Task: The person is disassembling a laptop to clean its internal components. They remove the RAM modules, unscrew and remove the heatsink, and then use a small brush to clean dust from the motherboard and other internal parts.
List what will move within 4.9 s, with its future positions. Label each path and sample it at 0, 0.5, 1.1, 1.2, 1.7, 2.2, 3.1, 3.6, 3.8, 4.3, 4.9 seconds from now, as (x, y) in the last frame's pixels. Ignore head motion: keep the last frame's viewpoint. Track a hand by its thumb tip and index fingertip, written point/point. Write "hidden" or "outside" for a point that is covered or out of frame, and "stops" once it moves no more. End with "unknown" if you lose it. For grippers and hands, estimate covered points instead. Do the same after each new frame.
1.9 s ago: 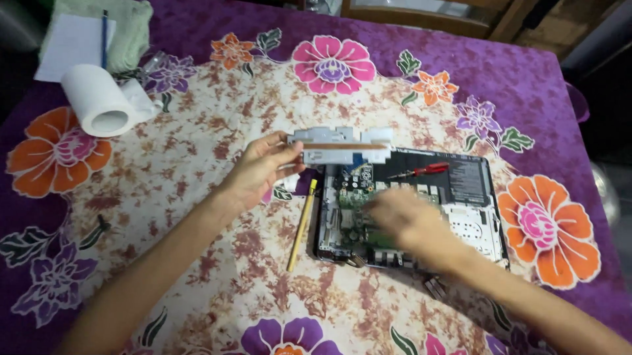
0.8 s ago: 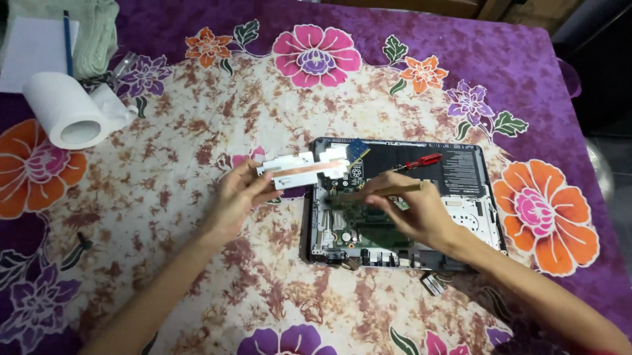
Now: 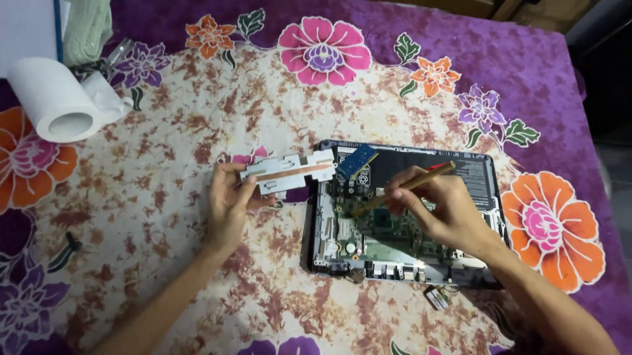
silver heatsink with copper pipe: (288, 172) (294, 173) (284, 166) (296, 167) (372, 166) stops
small yellow-handled brush: (401, 189) (391, 189) (401, 192) (416, 190) (439, 206) (400, 209) (370, 214) (386, 207) (390, 207) (387, 196) (387, 195)
left hand: (250, 178)/(244, 170) (259, 183)/(248, 172) (247, 175)/(237, 167) (256, 176)/(249, 168) (340, 158)/(336, 147) (348, 234)/(344, 192) (347, 232)/(346, 194) stops
right hand: (393, 192)/(387, 198) (382, 193)/(377, 198) (392, 199)/(387, 202) (403, 195)/(397, 198) (427, 207)/(417, 211) (397, 214)/(388, 215) (374, 229)/(366, 233) (373, 218)/(372, 224) (376, 214)/(374, 219) (376, 201)/(375, 209) (377, 198)/(375, 204)

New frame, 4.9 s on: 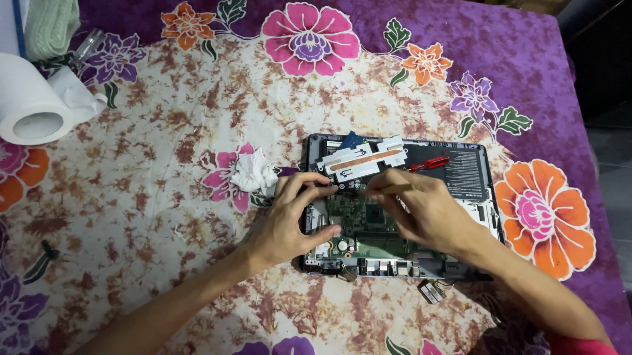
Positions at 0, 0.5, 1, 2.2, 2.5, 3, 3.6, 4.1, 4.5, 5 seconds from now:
small yellow-handled brush: (380, 191) (382, 186) (382, 194) (394, 206) (401, 212) (400, 216) (390, 226) (395, 213) (397, 207) (390, 206)
left hand: (335, 229)/(336, 192) (337, 229)/(336, 192) (335, 227)/(336, 192) (335, 222)/(337, 192) (334, 223)/(337, 191) (335, 221)/(337, 191) (332, 212)/(334, 193) (336, 220)/(336, 190) stops
right hand: (370, 194)/(367, 200) (370, 188)/(364, 193) (370, 203)/(366, 208) (388, 208)/(380, 215) (396, 215)/(386, 217) (393, 217)/(382, 220) (378, 230)/(375, 232) (386, 216)/(380, 218) (391, 209)/(386, 213) (380, 209)/(375, 212)

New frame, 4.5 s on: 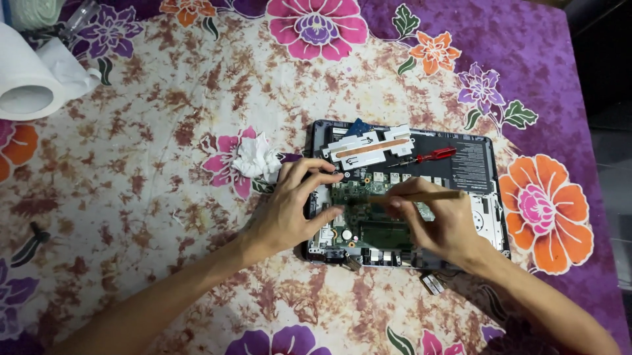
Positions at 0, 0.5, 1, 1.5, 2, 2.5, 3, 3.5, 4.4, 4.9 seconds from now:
small yellow-handled brush: (405, 197) (398, 196) (406, 191) (397, 188) (404, 173) (405, 169) (409, 167) (418, 167) (422, 168) (435, 160)
right hand: (398, 199)/(393, 203) (388, 198)/(382, 201) (396, 194)/(393, 195) (384, 192)/(379, 192) (392, 177)/(389, 178) (396, 175)/(392, 177) (395, 176)/(393, 178) (407, 174)/(403, 178) (410, 169)/(405, 172) (423, 164)/(421, 170)

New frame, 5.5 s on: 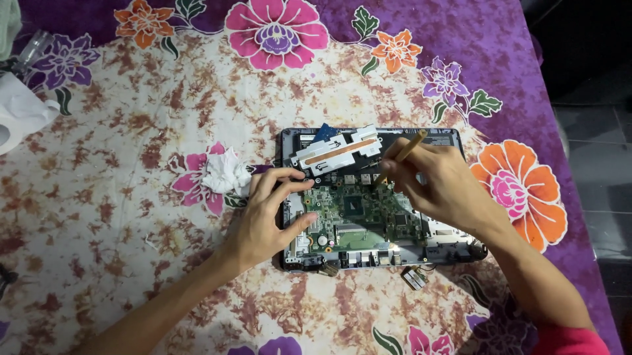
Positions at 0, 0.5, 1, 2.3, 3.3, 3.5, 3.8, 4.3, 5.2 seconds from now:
small yellow-handled brush: (398, 160) (385, 188) (359, 200) (427, 191) (424, 198) (426, 200) (427, 195) (433, 189) (432, 189)
right hand: (385, 167)/(386, 174) (368, 201)/(370, 212) (351, 208)/(346, 213) (415, 192)/(409, 203) (414, 203)/(409, 211) (415, 205)/(409, 212) (413, 201)/(408, 209) (418, 195)/(415, 203) (420, 193)/(415, 201)

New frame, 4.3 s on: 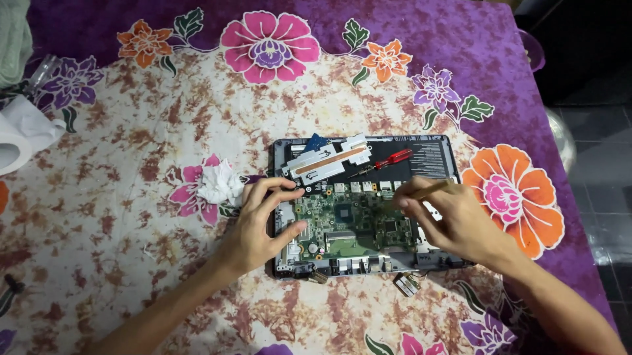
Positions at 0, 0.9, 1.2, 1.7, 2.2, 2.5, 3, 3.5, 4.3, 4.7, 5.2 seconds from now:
small yellow-handled brush: (415, 196) (413, 196) (413, 196) (414, 197) (413, 198) (421, 189) (416, 186) (416, 188) (427, 181) (427, 179) (434, 174)
right hand: (400, 202)/(398, 210) (401, 200)/(398, 208) (404, 197)/(401, 205) (399, 202)/(396, 211) (397, 208)/(398, 213) (407, 195)/(406, 203) (402, 187)/(395, 196) (413, 192)/(403, 192) (416, 186)/(412, 184) (419, 185)/(410, 184) (428, 180)/(420, 178)

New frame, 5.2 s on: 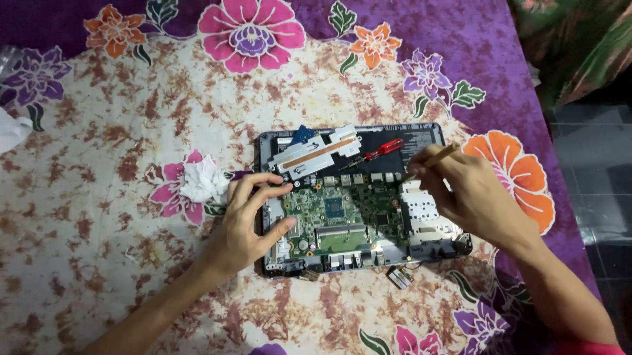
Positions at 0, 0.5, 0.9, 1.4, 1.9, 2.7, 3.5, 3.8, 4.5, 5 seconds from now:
small yellow-handled brush: (427, 165) (423, 169) (420, 175) (403, 185) (391, 181) (390, 194) (372, 202) (368, 203) (399, 204) (397, 201)
right hand: (420, 171)/(412, 169) (414, 174)/(414, 175) (406, 184)/(401, 188) (391, 189)/(385, 197) (380, 183)/(376, 191) (371, 202)/(368, 207) (358, 213)/(360, 221) (362, 219)/(370, 222) (382, 210)/(386, 218) (383, 206)/(383, 213)

